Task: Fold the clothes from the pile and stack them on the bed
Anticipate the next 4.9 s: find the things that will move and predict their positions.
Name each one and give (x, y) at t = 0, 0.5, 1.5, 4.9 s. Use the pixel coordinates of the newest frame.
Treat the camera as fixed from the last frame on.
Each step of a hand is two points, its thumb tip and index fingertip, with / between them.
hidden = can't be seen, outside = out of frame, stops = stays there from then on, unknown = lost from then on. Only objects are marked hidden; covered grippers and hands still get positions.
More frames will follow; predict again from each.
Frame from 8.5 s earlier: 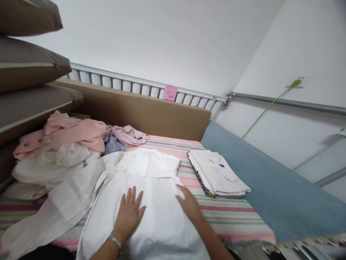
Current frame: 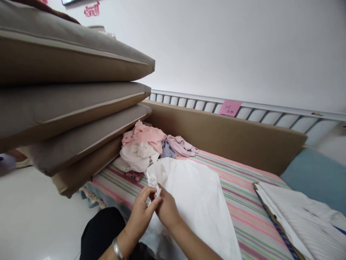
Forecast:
white button-up shirt: (192, 206) (187, 216) (207, 222) (204, 201)
left hand: (156, 195)/(156, 190) (146, 232)/(145, 228) outside unknown
right hand: (154, 196)/(152, 183) (180, 148)/(180, 146) (239, 168)/(239, 167) (184, 195)/(184, 184)

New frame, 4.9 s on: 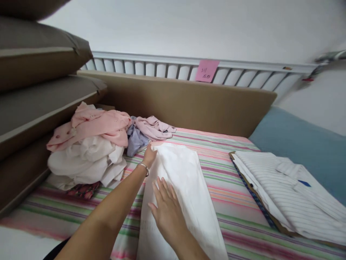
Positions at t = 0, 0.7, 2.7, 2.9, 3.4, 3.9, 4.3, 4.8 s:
white button-up shirt: (181, 202) (178, 204) hidden (200, 250) (184, 207) (181, 210) (179, 204) (179, 206)
right hand: (155, 202)/(156, 185) (163, 199)/(169, 184) unknown

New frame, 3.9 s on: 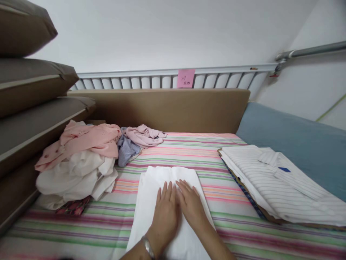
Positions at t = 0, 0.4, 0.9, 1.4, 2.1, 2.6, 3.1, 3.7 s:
left hand: (173, 202)/(175, 186) (154, 190)/(153, 180) (147, 169)/(146, 175) (144, 170)/(143, 171) (160, 197)/(159, 185) (163, 205)/(161, 190) (139, 181)/(140, 186) (139, 180)/(141, 187)
right hand: (179, 190)/(175, 181) (181, 190)/(180, 180) (192, 165)/(192, 172) (191, 168)/(193, 170) (199, 182)/(197, 184) (194, 179)/(195, 185) (191, 181)/(193, 185) (192, 178)/(194, 186)

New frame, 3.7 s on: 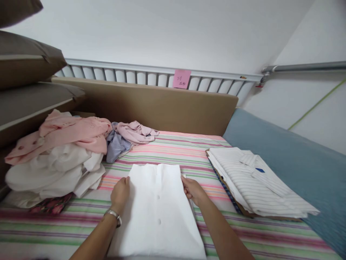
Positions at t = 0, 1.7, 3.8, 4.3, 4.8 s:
white button-up shirt: (158, 209) (158, 210) (113, 230) (179, 226) (135, 216)
left hand: (127, 177)/(129, 184) (156, 210)/(155, 193) (87, 216)/(89, 206) (136, 192)/(137, 175) unknown
right hand: (180, 176)/(181, 184) (163, 185)/(164, 175) (142, 208)/(145, 207) (213, 209)/(207, 204) (168, 209)/(169, 210)

